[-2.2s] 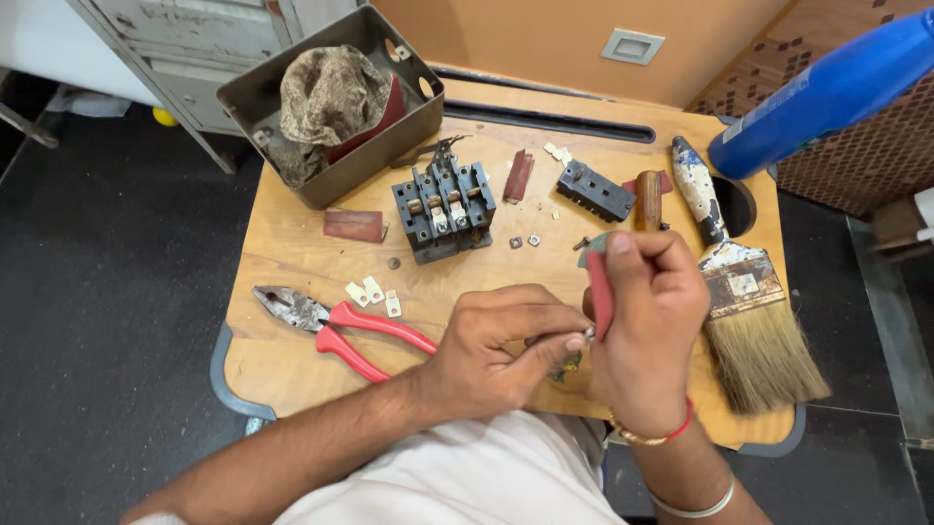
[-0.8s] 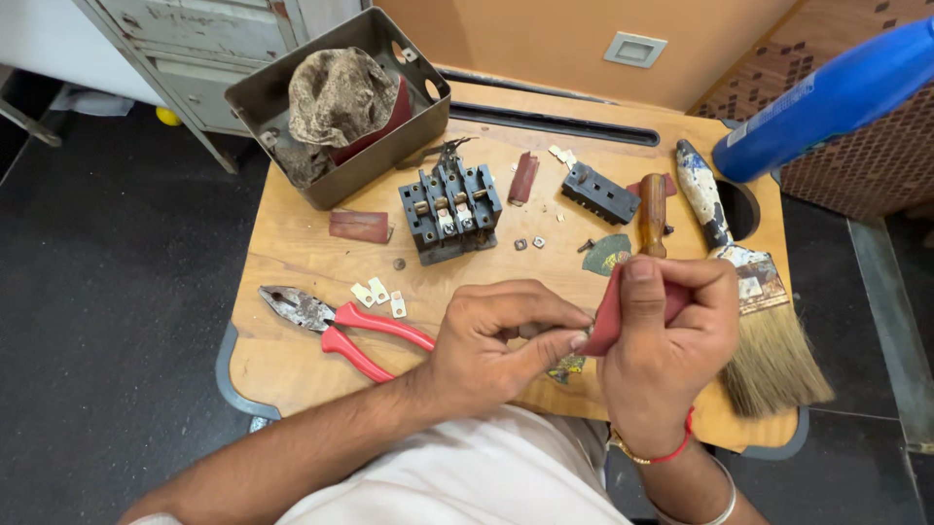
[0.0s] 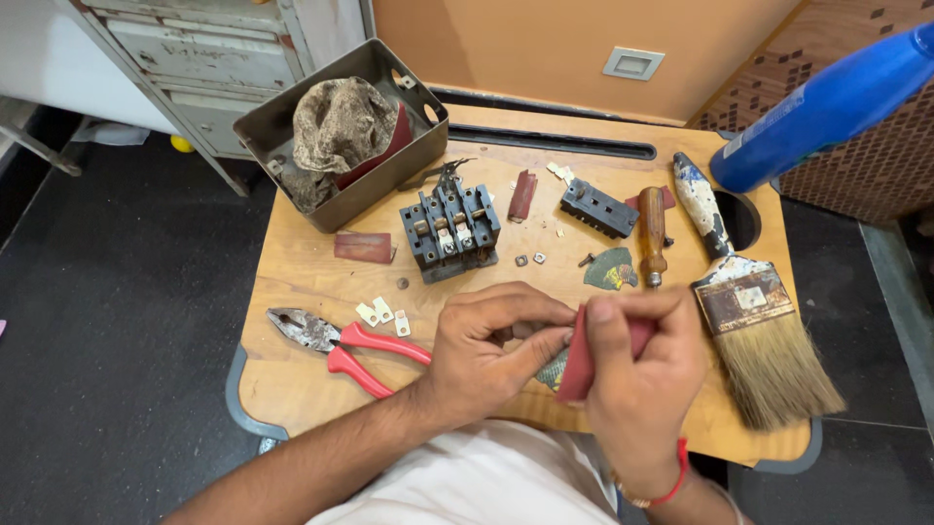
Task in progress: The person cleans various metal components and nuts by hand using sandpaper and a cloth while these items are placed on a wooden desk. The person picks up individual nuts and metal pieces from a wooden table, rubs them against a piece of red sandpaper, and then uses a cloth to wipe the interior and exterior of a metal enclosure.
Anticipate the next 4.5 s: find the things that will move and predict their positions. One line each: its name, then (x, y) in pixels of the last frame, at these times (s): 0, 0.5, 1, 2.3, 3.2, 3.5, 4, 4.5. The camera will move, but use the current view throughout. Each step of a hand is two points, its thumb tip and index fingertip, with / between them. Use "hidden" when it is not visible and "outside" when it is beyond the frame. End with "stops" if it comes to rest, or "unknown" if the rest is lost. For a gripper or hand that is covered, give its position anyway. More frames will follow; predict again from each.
small red sandpaper piece: (591, 351) (593, 343) (617, 364) (583, 333) (575, 332) (582, 319) (576, 345) (577, 330)
right hand: (602, 304)/(616, 310) (610, 296)/(620, 303) (584, 334)/(596, 307) (598, 292)/(595, 293) (592, 285)/(591, 288) (604, 274)/(603, 277) (591, 295)/(589, 296) (601, 282)/(601, 288)

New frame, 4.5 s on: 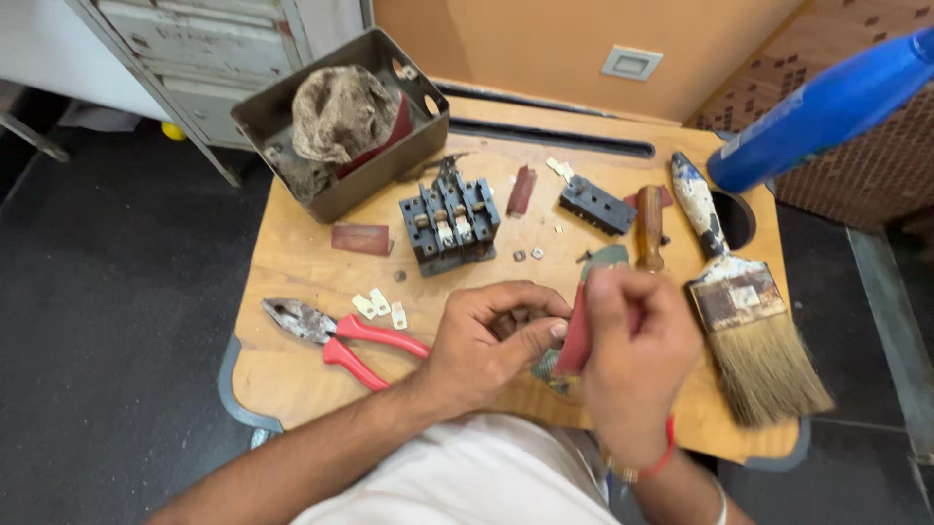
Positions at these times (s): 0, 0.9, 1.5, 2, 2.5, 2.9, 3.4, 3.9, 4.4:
small red sandpaper piece: (579, 328) (573, 347) (583, 327) (584, 351) (592, 332) (586, 349) (594, 358) (595, 336) (602, 330)
left hand: (561, 330)/(565, 314) (564, 321)/(577, 317) (569, 337)/(571, 343) (562, 317)/(568, 320) (569, 330)/(574, 326) (566, 321)/(574, 312) (568, 326)/(572, 317) stops
right hand: (604, 281)/(603, 287) (597, 296)/(603, 302) (610, 285)/(611, 294) (594, 296)/(594, 306) (606, 283)/(612, 291) (601, 304)/(616, 308) (605, 309)/(622, 317) (610, 289)/(627, 305) (619, 281)/(635, 296)

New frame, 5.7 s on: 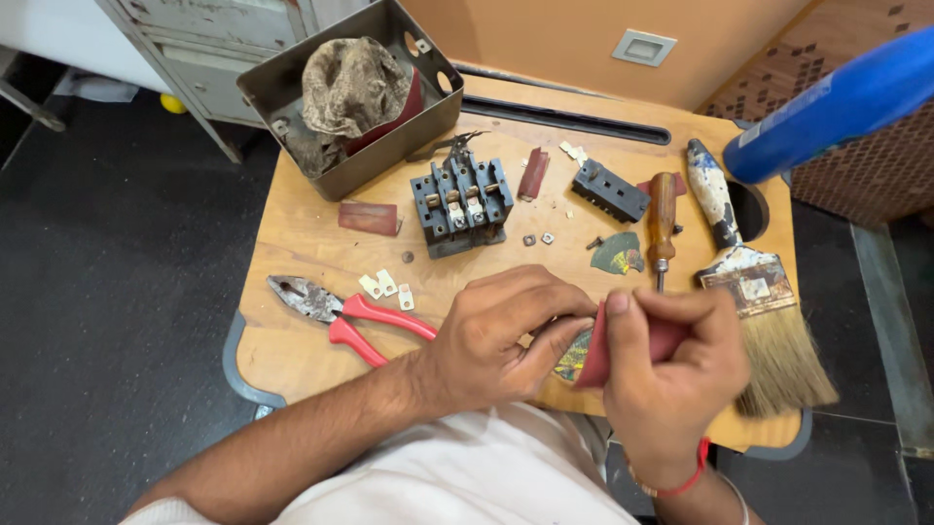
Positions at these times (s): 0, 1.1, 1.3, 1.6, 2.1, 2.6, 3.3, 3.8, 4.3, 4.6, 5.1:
small red sandpaper piece: (610, 346) (604, 350) (596, 347) (591, 349) (595, 334) (596, 322) (590, 330) (594, 320) (599, 342) (592, 323) (589, 320)
small metal screw: hidden (588, 302) hidden hidden hidden hidden hidden hidden (563, 312) hidden hidden
left hand: (579, 328)/(583, 309) (568, 306)/(571, 294) (567, 314)/(573, 297) (549, 315)/(569, 297) (544, 320)/(569, 297) (540, 324)/(567, 304) (545, 327)/(560, 309) (566, 313)/(546, 323) (559, 289)/(532, 331) (567, 308)/(543, 331) (565, 306)/(546, 337)
right hand: (623, 296)/(642, 312) (618, 303)/(640, 316) (612, 305)/(637, 314) (606, 307)/(632, 316) (612, 291)/(639, 302) (610, 279)/(629, 297) (611, 286)/(635, 298) (610, 281)/(633, 302) (615, 294)/(635, 313) (609, 276)/(629, 295) (605, 279)/(629, 289)

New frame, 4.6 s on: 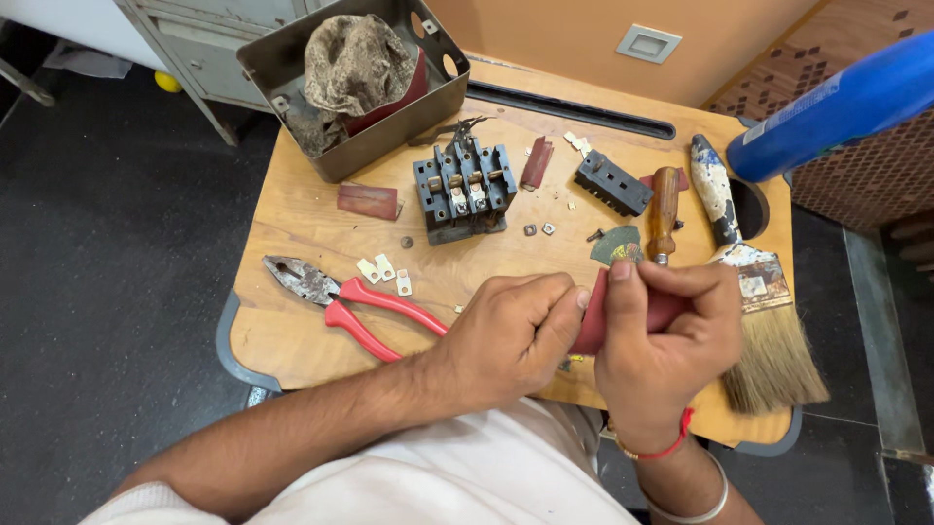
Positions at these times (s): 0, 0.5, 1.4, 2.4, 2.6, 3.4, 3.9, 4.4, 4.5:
small red sandpaper piece: (606, 314) (602, 311) (603, 306) (611, 322) (601, 334) (639, 338) (606, 335) (601, 362) (611, 316)
left hand: (583, 297)/(556, 321) (580, 296)/(558, 327) (580, 303)/(555, 330) (591, 300)/(561, 324) (594, 301)/(559, 319) (590, 310)/(553, 309) (588, 340)/(566, 325) (581, 330)/(578, 310) (578, 336)/(577, 323)
right hand: (625, 267)/(644, 287) (619, 270)/(644, 281) (617, 263)/(638, 272) (623, 281)/(645, 295) (618, 291)/(643, 300) (642, 279)/(668, 289) (615, 287)/(641, 296) (612, 322)/(640, 333) (630, 272)/(658, 283)

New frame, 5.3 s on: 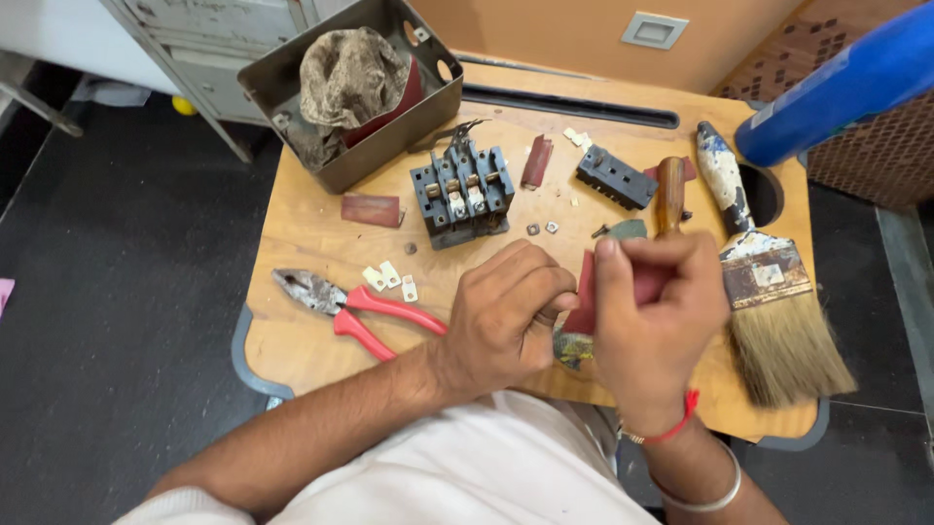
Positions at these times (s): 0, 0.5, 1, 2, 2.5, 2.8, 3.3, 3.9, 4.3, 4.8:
small red sandpaper piece: (595, 292) (593, 319) (633, 265) (590, 283) (567, 290) (582, 261) (561, 271) stops
small metal screw: hidden hidden (581, 307) hidden hidden (544, 280) (498, 252) (411, 180) hidden hidden
dirty beige cloth: (353, 80) (353, 80) (353, 80) (353, 80) (353, 80) (353, 80) (353, 80) (367, 85) (342, 112) (340, 79)
left hand: (564, 297)/(562, 291) (568, 287)/(561, 290) (569, 304)/(564, 299) (577, 289)/(571, 294) (558, 283)/(546, 288) (531, 277)/(534, 279) (476, 249)/(487, 253) (394, 190)/(403, 186) (387, 157)/(389, 178) (357, 112)/(352, 103)
right hand: (608, 246)/(633, 256) (600, 271)/(623, 277) (621, 222)/(630, 236) (619, 232)/(637, 251) (585, 236)/(600, 248) (576, 224)/(600, 221) (489, 143)/(494, 112) (473, 106)/(464, 98) (391, 162)/(373, 140) (394, 46)/(395, 73)

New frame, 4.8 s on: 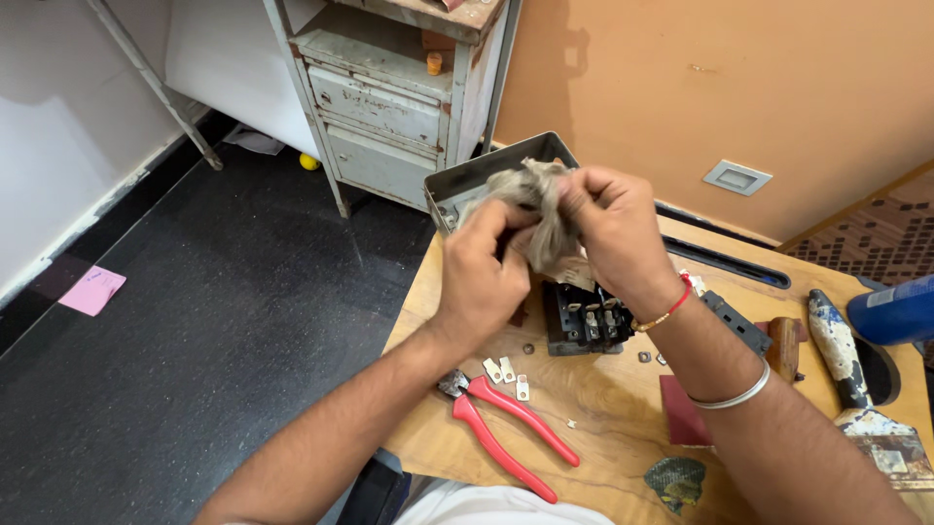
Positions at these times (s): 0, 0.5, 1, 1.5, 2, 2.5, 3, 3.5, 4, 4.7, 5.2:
small red sandpaper piece: (683, 413) (683, 413) (683, 413) (683, 413) (683, 413) (683, 413) (683, 413) (683, 413) (683, 413) (703, 425) (758, 438)
small metal screw: hidden hidden hidden hidden hidden (488, 173) (589, 262) (692, 377) (724, 419) (664, 400) (671, 416)
dirty beige cloth: (534, 211) (535, 204) (530, 188) (524, 196) (518, 195) (535, 162) (514, 189) stops
left hand: (524, 231)/(526, 225) (513, 226)/(524, 208) (526, 211)/(521, 192) (512, 187)/(516, 178) (503, 182)/(507, 185) (470, 170)/(483, 182) (570, 260)/(580, 254) (672, 388)/(673, 373) (699, 427)/(711, 416) (648, 403)/(649, 404) (656, 409)/(666, 408)
right hand: (560, 181)/(553, 200) (549, 178)/(555, 192) (567, 144)/(515, 182) (533, 202)/(527, 191) (542, 186)/(540, 175) (571, 164)/(566, 137) (619, 287)/(617, 240) (698, 401)/(714, 371) (718, 425)/(751, 417) (694, 439)/(751, 423) (769, 441)/(775, 391)

